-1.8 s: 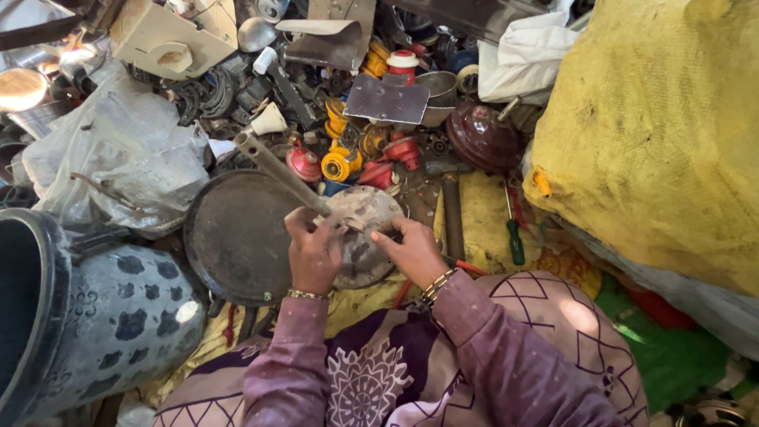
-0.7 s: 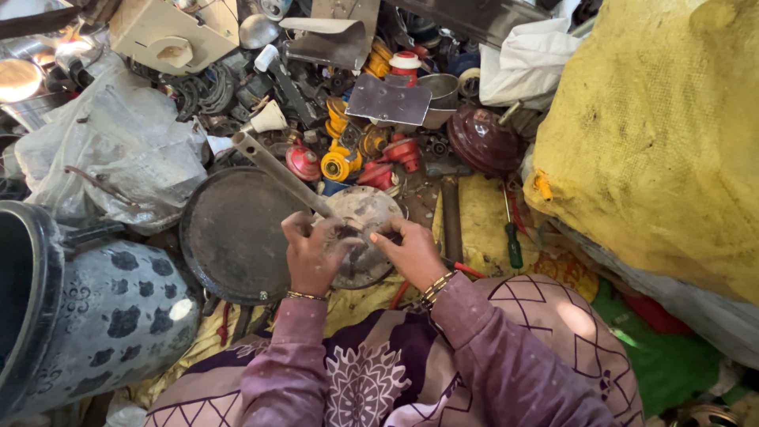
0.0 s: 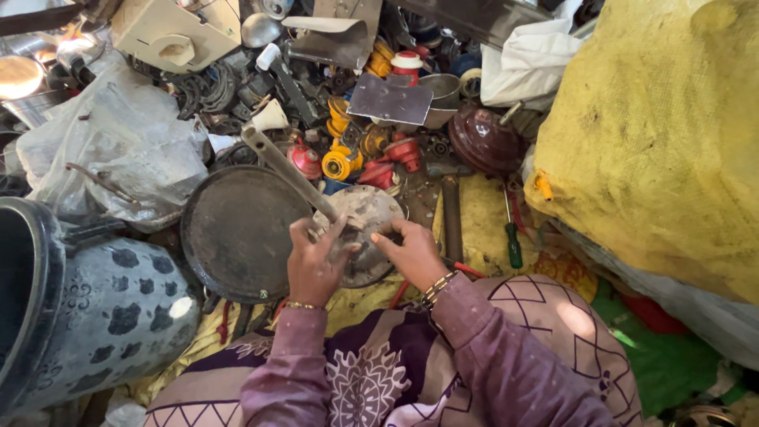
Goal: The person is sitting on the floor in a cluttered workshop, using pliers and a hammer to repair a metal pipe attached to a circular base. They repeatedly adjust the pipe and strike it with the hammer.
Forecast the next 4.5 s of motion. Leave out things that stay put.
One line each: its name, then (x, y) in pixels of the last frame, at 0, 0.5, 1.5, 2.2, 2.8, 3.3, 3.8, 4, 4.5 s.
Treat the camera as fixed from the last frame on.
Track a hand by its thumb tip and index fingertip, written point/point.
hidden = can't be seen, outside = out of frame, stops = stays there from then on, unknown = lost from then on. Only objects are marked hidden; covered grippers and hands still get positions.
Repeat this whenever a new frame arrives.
round metal base with attached pipe: (353, 228) (348, 232) (353, 231) (348, 233) (333, 243) (355, 249) stops
orange-red-handled pliers: (451, 266) (451, 266) (451, 266) (451, 266) (451, 266) (451, 266) (451, 266) (449, 261) (497, 253)
left hand: (356, 246)/(340, 216) (312, 232)/(307, 212) (341, 230)/(333, 220) (340, 228)/(333, 221) (329, 236)/(322, 224) (241, 303)/(225, 311) (334, 328)/(325, 317) (332, 313)/(326, 305) (332, 330)/(327, 310)
right hand: (374, 238)/(380, 234) (385, 241)/(393, 235) (355, 234)/(360, 224) (351, 235)/(352, 228) (392, 241)/(395, 206) (494, 275)/(521, 251) (480, 271)/(487, 254) (487, 248)/(492, 234) (518, 220)/(521, 204)

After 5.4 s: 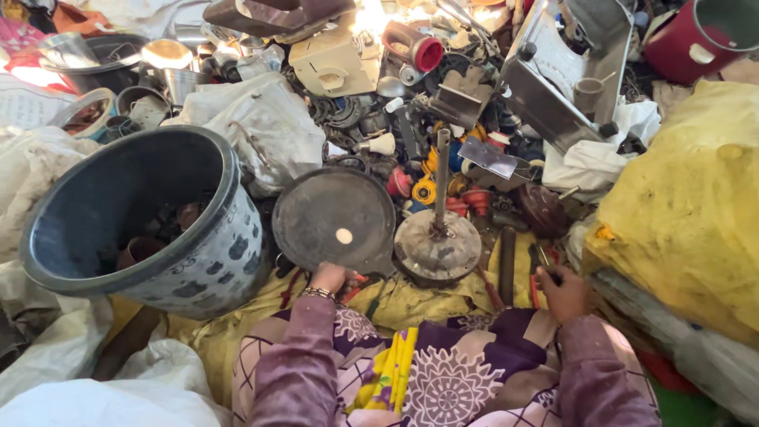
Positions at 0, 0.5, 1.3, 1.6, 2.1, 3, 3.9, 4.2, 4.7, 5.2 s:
red-handled pliers: (353, 282) (331, 212) (468, 283) (465, 298) (473, 279) (472, 250) (502, 268) (500, 356) (421, 304) (421, 304)
left hand: (357, 270)/(363, 276) (307, 233)/(321, 233) (430, 228)/(424, 228) (442, 224)/(445, 208) (446, 233)/(445, 223) stops
right hand: (538, 268)/(540, 267) (533, 273)/(535, 271) (480, 289)/(464, 290) (475, 308)/(461, 303) (472, 298)/(465, 295) (482, 251)/(471, 263) (510, 286)/(513, 279) (513, 280)/(519, 278) (456, 237)/(454, 230) (459, 238)/(458, 228)

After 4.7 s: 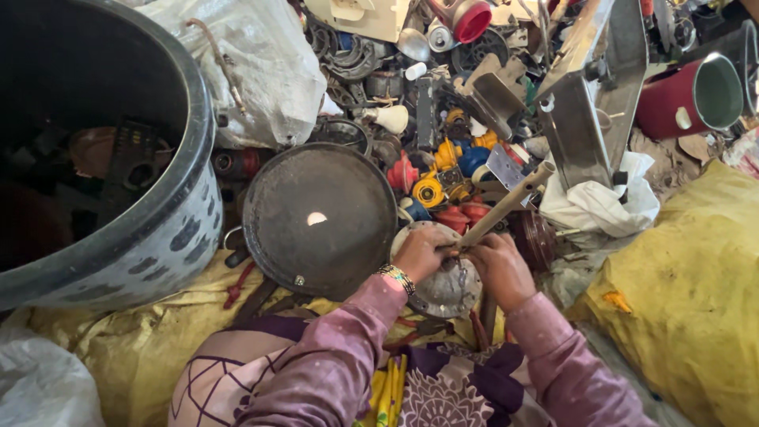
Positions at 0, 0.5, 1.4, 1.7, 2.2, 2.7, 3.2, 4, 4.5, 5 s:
dark round flat pan: (319, 221) (319, 221) (319, 221) (323, 218) (345, 133) (365, 98) stops
red-handled pliers: (417, 327) (417, 327) (417, 327) (417, 327) (417, 327) (417, 327) (493, 339) (628, 360) (588, 413) (587, 419)
left hand: (455, 253)/(459, 242) (457, 254)/(460, 244) (387, 202)/(380, 202) (287, 197)/(240, 206) (298, 133)/(286, 143) (385, 161)/(364, 147) (401, 164)/(376, 145) (454, 394)/(412, 369) (396, 408)/(389, 401) (404, 396)/(386, 405)
right hand: (470, 259)/(468, 250) (471, 261)/(471, 248) (467, 267)/(483, 244) (470, 305)/(484, 290) (472, 304)/(479, 296) (438, 337)/(439, 332) (387, 338)/(372, 309) (678, 396)/(675, 389) outside/(571, 407) outside/(566, 419)

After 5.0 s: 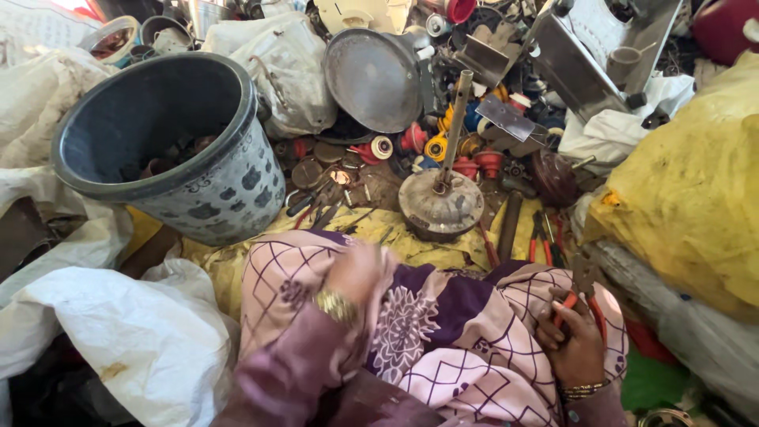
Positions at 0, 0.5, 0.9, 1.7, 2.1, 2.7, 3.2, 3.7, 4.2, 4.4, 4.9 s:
red-handled pliers: (581, 297) (584, 297) (580, 286) (533, 266) (467, 212) (473, 192) (470, 187) (465, 178) (481, 193) (484, 203) (497, 211)
left hand: (390, 256)/(381, 267) (426, 268)/(421, 267) (402, 218)/(397, 209) (447, 220)/(437, 217) (464, 207)/(469, 206) (438, 166)/(443, 150) (441, 170)/(447, 160) stops
right hand: (562, 307)/(554, 293) (564, 307)/(555, 293) (562, 296)/(554, 284) (519, 283)/(510, 281) (472, 232)/(467, 243) (491, 196)/(470, 203) (488, 180)/(475, 195) (477, 171)/(470, 191) (480, 206)/(487, 221) (482, 220)/(488, 210) (514, 218)/(503, 229)

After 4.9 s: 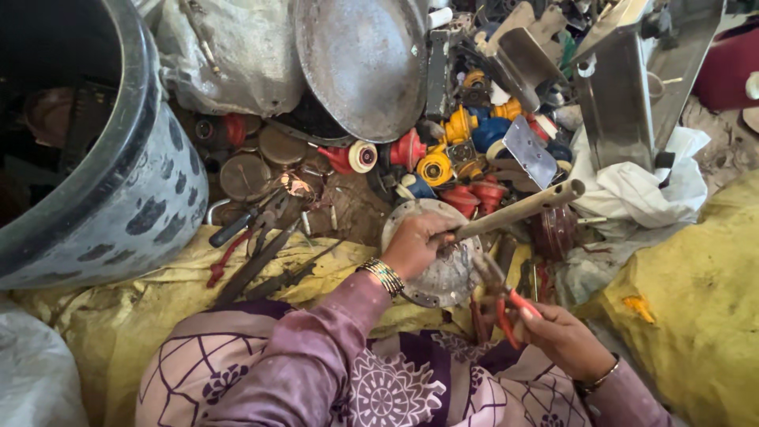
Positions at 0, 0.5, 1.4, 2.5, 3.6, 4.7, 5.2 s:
red-handled pliers: (504, 299) (533, 310) (487, 297) (501, 286) (490, 295) (484, 289) (493, 289)
left hand: (452, 237)/(459, 226) (467, 252)/(462, 228) (467, 254)/(462, 237) (461, 254)/(464, 235) (458, 246)/(465, 227) stops
right hand: (525, 315)/(504, 316) (555, 334)/(525, 343) (498, 316)/(483, 315) (520, 278)/(494, 295) (507, 314)/(494, 292) (505, 302)/(485, 278) (517, 313)/(492, 275)

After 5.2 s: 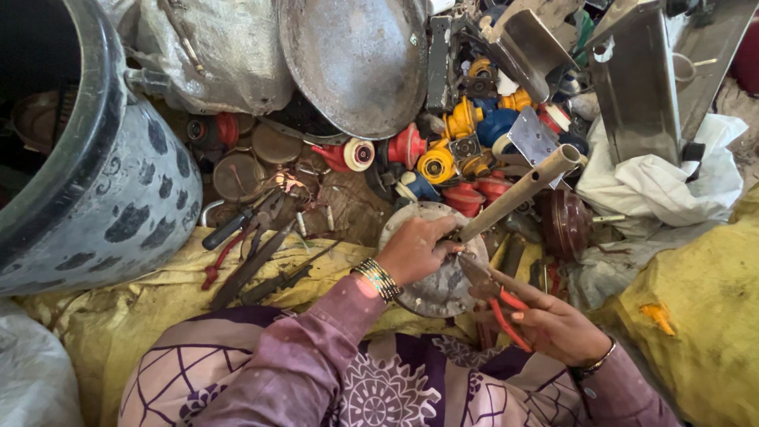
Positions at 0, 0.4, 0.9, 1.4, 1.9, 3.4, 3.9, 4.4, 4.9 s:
red-handled pliers: (493, 292) (496, 289) (488, 286) (485, 290) (482, 296) (494, 286) (501, 274) (491, 295) (493, 290)
right hand: (518, 319)/(492, 277) (528, 323)/(503, 273) (521, 308)/(495, 274) (514, 307)/(489, 277) (501, 314)/(468, 288) (518, 293)/(490, 295) (506, 294)/(511, 254) (515, 315)/(485, 299) (508, 303)/(483, 293)

